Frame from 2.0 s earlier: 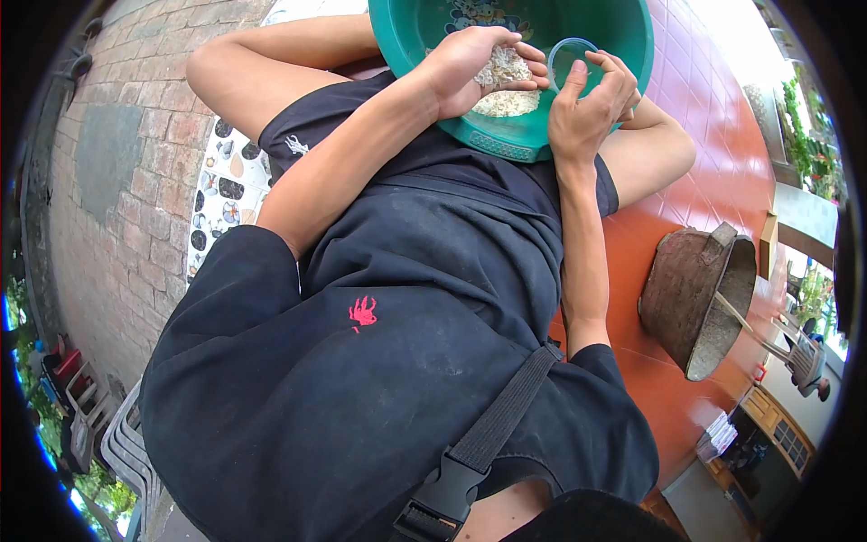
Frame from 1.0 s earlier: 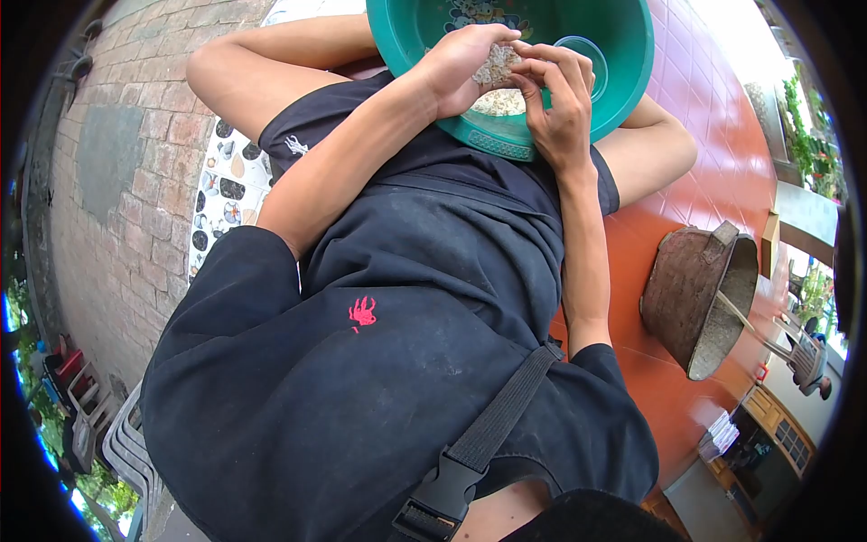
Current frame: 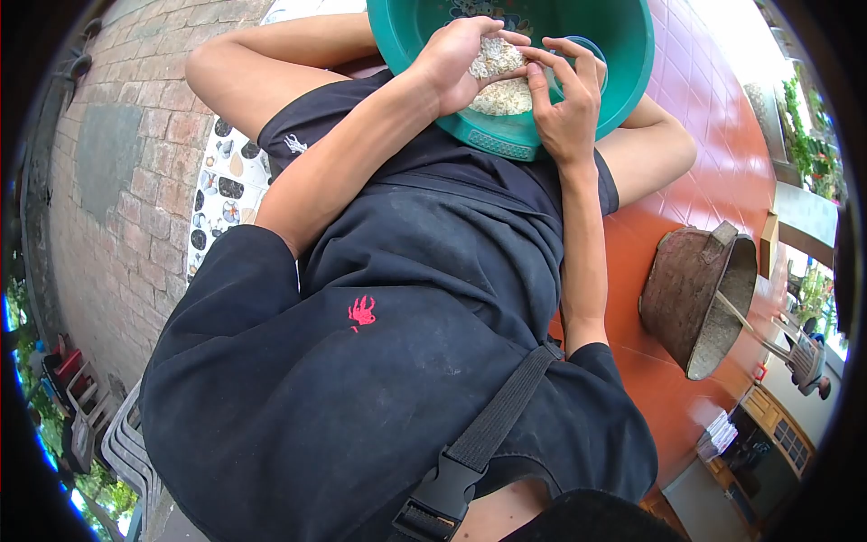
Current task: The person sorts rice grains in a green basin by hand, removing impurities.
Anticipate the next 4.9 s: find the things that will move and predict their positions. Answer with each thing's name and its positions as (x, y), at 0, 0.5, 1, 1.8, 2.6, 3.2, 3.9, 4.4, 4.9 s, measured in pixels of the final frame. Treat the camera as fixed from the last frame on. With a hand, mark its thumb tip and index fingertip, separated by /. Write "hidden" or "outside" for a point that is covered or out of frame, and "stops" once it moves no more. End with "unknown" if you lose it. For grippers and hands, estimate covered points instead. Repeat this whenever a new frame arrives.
left hand: (491, 21)/(522, 34) (495, 24)/(528, 40) (499, 23)/(532, 45) (502, 23)/(536, 48) (504, 22)/(535, 48) (494, 23)/(530, 45) (503, 23)/(538, 46) stops
right hand: (531, 63)/(526, 53) (534, 63)/(535, 58) (589, 58)/(585, 53) (568, 59)/(578, 57) (533, 66)/(531, 60) (531, 68)/(528, 59) (528, 67)/(530, 54) (514, 72)/(520, 61) (522, 69)/(530, 64)

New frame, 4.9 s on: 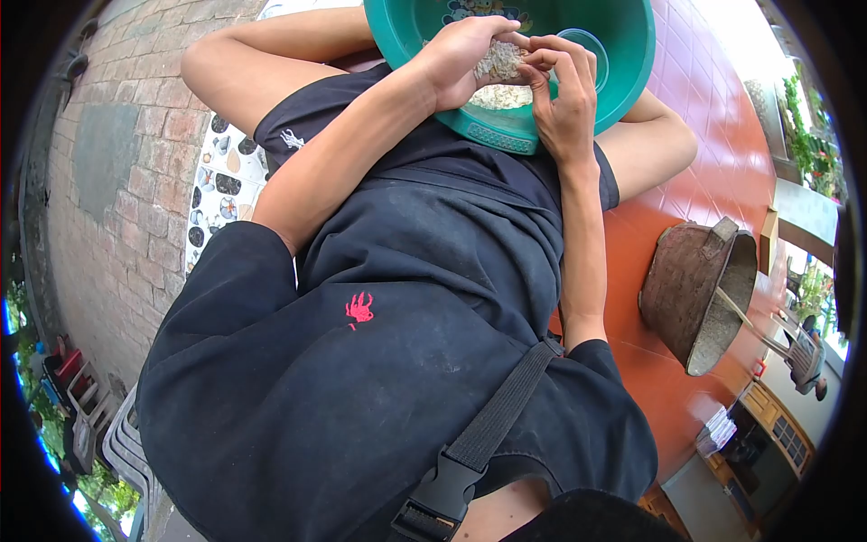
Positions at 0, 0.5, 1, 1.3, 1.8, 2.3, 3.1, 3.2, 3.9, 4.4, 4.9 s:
right hand: (522, 62)/(530, 57) (533, 59)/(543, 57) (588, 55)/(589, 66) (587, 54)/(586, 61) (591, 55)/(592, 62) (518, 66)/(524, 55) (507, 75)/(506, 63) (511, 71)/(513, 60) (571, 52)/(576, 51) (594, 56)/(600, 54) (524, 63)/(529, 53)

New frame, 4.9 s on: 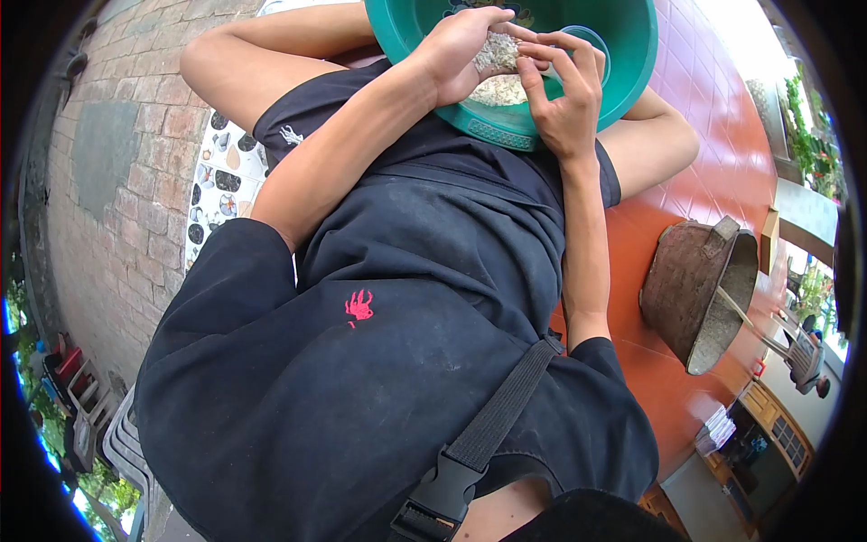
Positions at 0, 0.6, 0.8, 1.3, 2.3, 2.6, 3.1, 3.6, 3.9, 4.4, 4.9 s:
left hand: (498, 8)/(532, 31) (497, 10)/(530, 33) (500, 9)/(532, 33) (506, 11)/(539, 37) (502, 14)/(534, 35) (520, 19)/(545, 43) (522, 21)/(546, 46) (520, 20)/(546, 46) (520, 20)/(545, 46) (520, 20)/(546, 46) (513, 20)/(536, 42)
right hand: (526, 59)/(530, 49) (517, 61)/(522, 50) (527, 57)/(528, 51) (553, 45)/(550, 41) (523, 58)/(527, 51) (548, 55)/(544, 48) (555, 51)/(548, 46) (591, 49)/(579, 48) (603, 51)/(587, 54) (609, 53)/(595, 52) (611, 53)/(599, 55)

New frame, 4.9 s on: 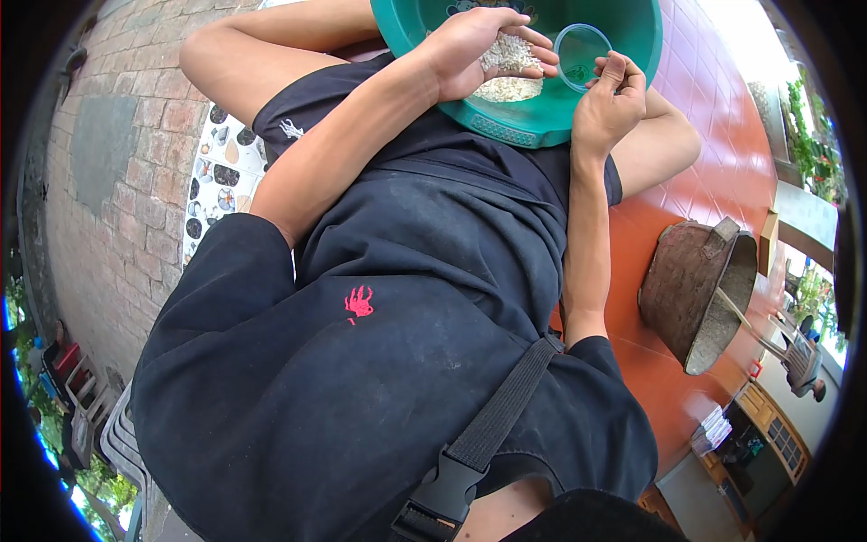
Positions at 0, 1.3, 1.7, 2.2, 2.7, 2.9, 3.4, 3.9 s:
right hand: (615, 52)/(603, 53) (591, 46)/(586, 42) (588, 46)/(615, 42) (595, 47)/(609, 45) (532, 68)/(530, 52) (533, 60)/(535, 43) (530, 57)/(530, 50) (562, 43)/(553, 46)

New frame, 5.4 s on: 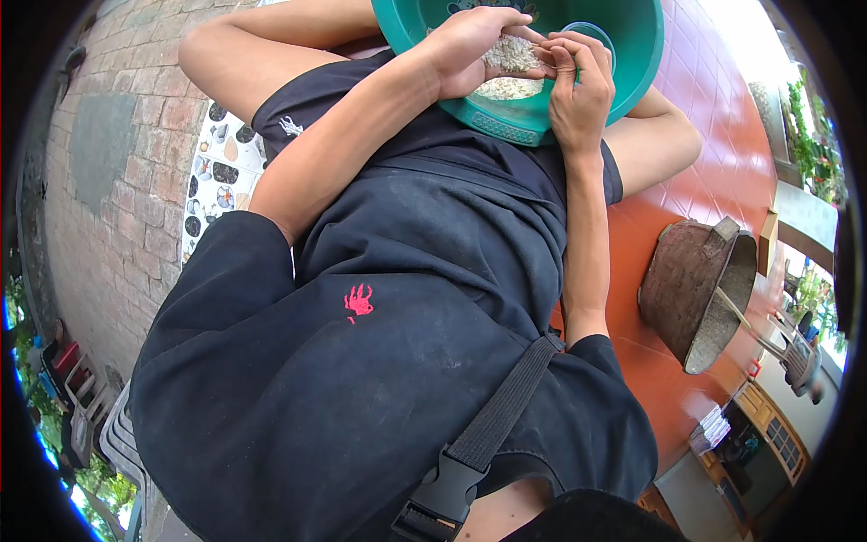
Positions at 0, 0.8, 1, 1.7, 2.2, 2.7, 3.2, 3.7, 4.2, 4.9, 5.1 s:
left hand: (517, 13)/(537, 33) (497, 4)/(522, 17) (498, 5)/(523, 18) (511, 14)/(545, 41) (506, 13)/(526, 25) (512, 14)/(532, 34) (524, 15)/(542, 34) (515, 14)/(538, 37) (516, 16)/(546, 44) stops
right hand: (553, 43)/(548, 44) (544, 51)/(536, 40) (542, 52)/(535, 40) (591, 48)/(584, 43) (527, 49)/(526, 34) (526, 50)/(532, 45) (534, 53)/(538, 51) (572, 49)/(577, 49) (618, 53)/(606, 52) (585, 42)/(576, 47) (599, 47)/(594, 46)

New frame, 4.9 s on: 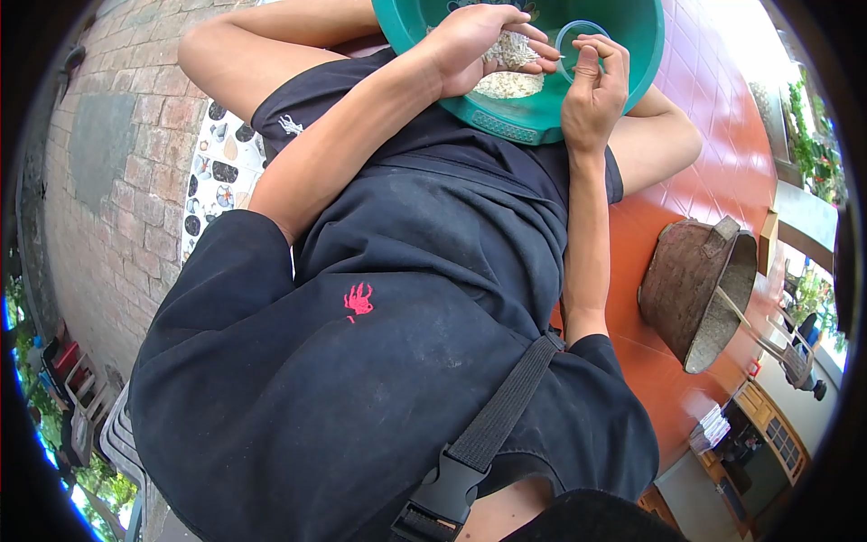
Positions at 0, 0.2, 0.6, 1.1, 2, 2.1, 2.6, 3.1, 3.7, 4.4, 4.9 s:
left hand: (516, 14)/(546, 40) (516, 13)/(544, 40) (511, 8)/(539, 35) (506, 8)/(532, 30) (511, 12)/(541, 36) (504, 10)/(535, 33) (510, 9)/(541, 34) (509, 12)/(532, 30) (510, 15)/(526, 28) (509, 12)/(535, 34) (513, 12)/(540, 36)
right hand: (586, 41)/(576, 45) (600, 46)/(595, 45) (541, 49)/(543, 39) (520, 70)/(516, 53) (521, 61)/(524, 55) (532, 57)/(533, 51) (583, 46)/(583, 35) (511, 65)/(511, 53) (511, 65)/(512, 54) (531, 56)/(535, 49) (538, 57)/(536, 46)

